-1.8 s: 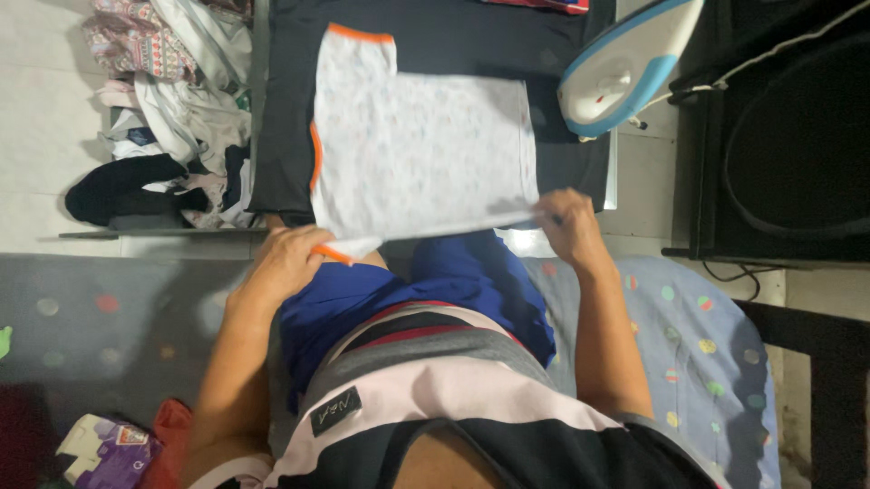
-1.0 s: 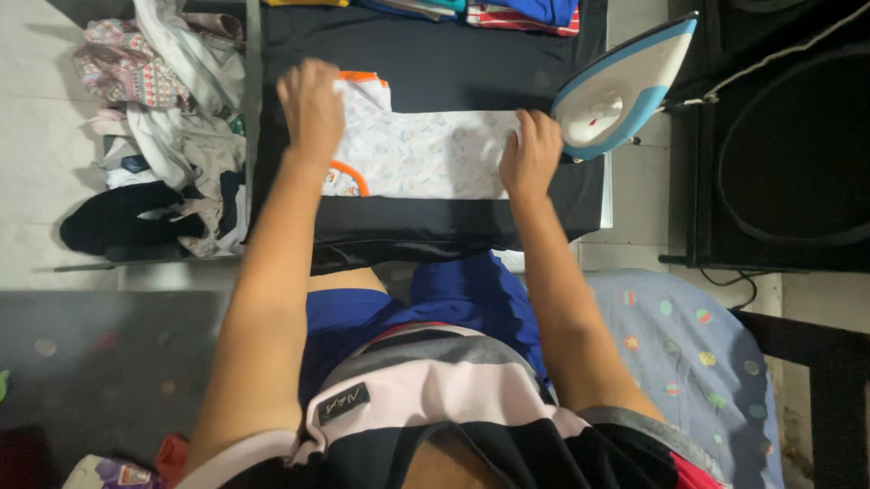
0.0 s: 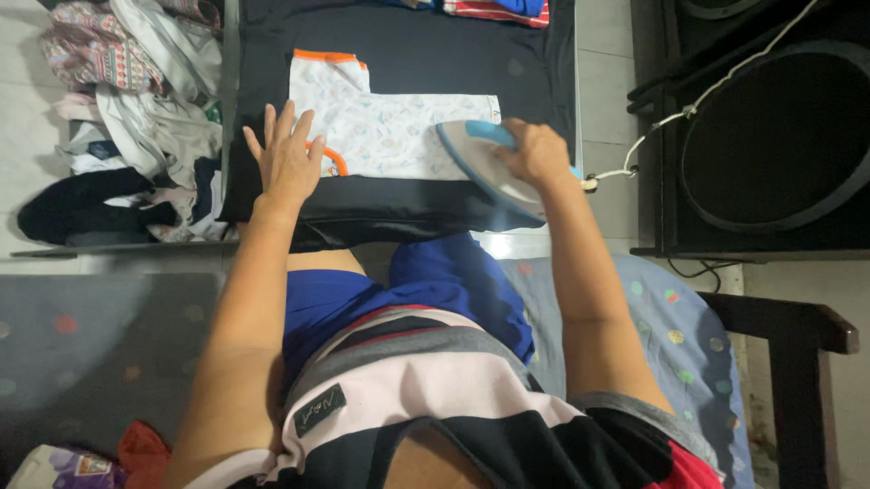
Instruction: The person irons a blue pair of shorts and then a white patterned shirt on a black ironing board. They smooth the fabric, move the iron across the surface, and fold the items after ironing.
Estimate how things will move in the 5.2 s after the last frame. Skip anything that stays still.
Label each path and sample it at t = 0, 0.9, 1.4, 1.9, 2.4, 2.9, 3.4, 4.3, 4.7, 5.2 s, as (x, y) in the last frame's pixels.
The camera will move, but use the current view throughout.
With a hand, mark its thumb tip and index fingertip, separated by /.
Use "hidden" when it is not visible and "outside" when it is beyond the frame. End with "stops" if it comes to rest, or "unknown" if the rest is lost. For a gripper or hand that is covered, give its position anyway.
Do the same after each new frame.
blue and white iron: (500, 160) (457, 147) (417, 135) (448, 137) (446, 127) (512, 133) (508, 156) (425, 146) (406, 140) (390, 140)
left hand: (323, 139)/(311, 113) (318, 159)/(302, 126) (316, 159)/(302, 126) (317, 159)/(302, 126) (314, 158)/(299, 127) (316, 158)/(301, 129) (316, 158)/(302, 127) (319, 157)/(304, 126) (318, 157)/(302, 125) (304, 148)/(288, 120)
right hand: (494, 149)/(507, 122) (457, 145)/(458, 118) (419, 127)/(423, 98) (449, 130)/(452, 102) (440, 114)/(453, 89) (508, 114)/(529, 101) (509, 149)/(514, 123) (427, 143)/(430, 116) (407, 133)/(408, 106) (395, 136)/(394, 108)

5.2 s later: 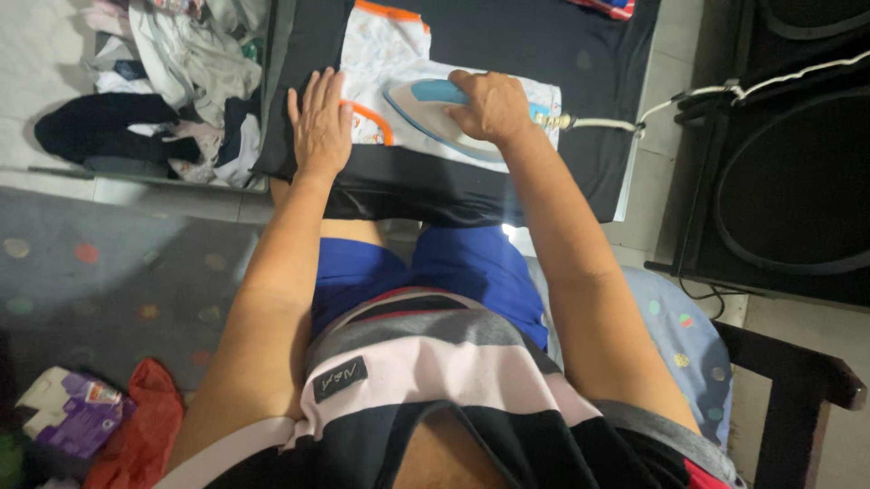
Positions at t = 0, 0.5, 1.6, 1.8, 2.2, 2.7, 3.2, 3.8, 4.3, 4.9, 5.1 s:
white patterned shirt with orange trim: (428, 101) (428, 101) (428, 101) (428, 101) (422, 107) (459, 130) (469, 136) stops
blue and white iron: (451, 114) (470, 139) (456, 121) (479, 120) (541, 101) (571, 66) (454, 130) (455, 116) (445, 106) (481, 119) (482, 122)
left hand: (350, 106)/(339, 73) (351, 107)/(341, 77) (342, 101)/(324, 65) (364, 115)/(349, 79) (497, 176)/(502, 139) (540, 194)/(547, 172) (377, 135)/(366, 109) (382, 136)/(370, 122) stops
right hand: (450, 111)/(454, 80) (466, 146)/(464, 114) (453, 118)/(462, 90) (474, 111)/(485, 83) (534, 90)/(555, 61) (560, 66)/(586, 27) (447, 114)/(462, 86) (452, 113)/(456, 83) (443, 98)/(455, 68) (479, 103)/(495, 90) (479, 105)/(497, 91)

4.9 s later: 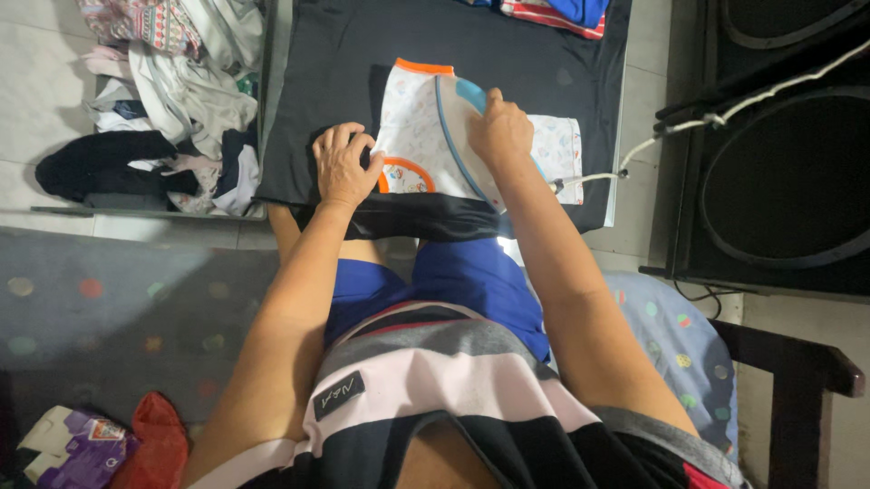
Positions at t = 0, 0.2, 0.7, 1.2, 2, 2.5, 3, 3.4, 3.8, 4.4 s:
blue and white iron: (478, 136) (479, 138) (455, 140) (447, 135) (453, 155) (443, 154) (483, 166) (473, 132) (442, 140) (474, 152)
left hand: (381, 154)/(370, 150) (381, 154)/(371, 150) (380, 154)/(370, 151) (380, 153)/(371, 150) (355, 143)/(360, 136) (363, 144)/(362, 139) (385, 161)/(371, 146) stops
right hand: (475, 121)/(491, 108) (475, 122)/(492, 108) (453, 130)/(463, 102) (444, 127)/(453, 98) (446, 154)/(450, 126) (440, 154)/(444, 125) (478, 155)/(494, 134) (468, 114)/(483, 97) (440, 131)/(451, 105) (470, 140)/(489, 119)

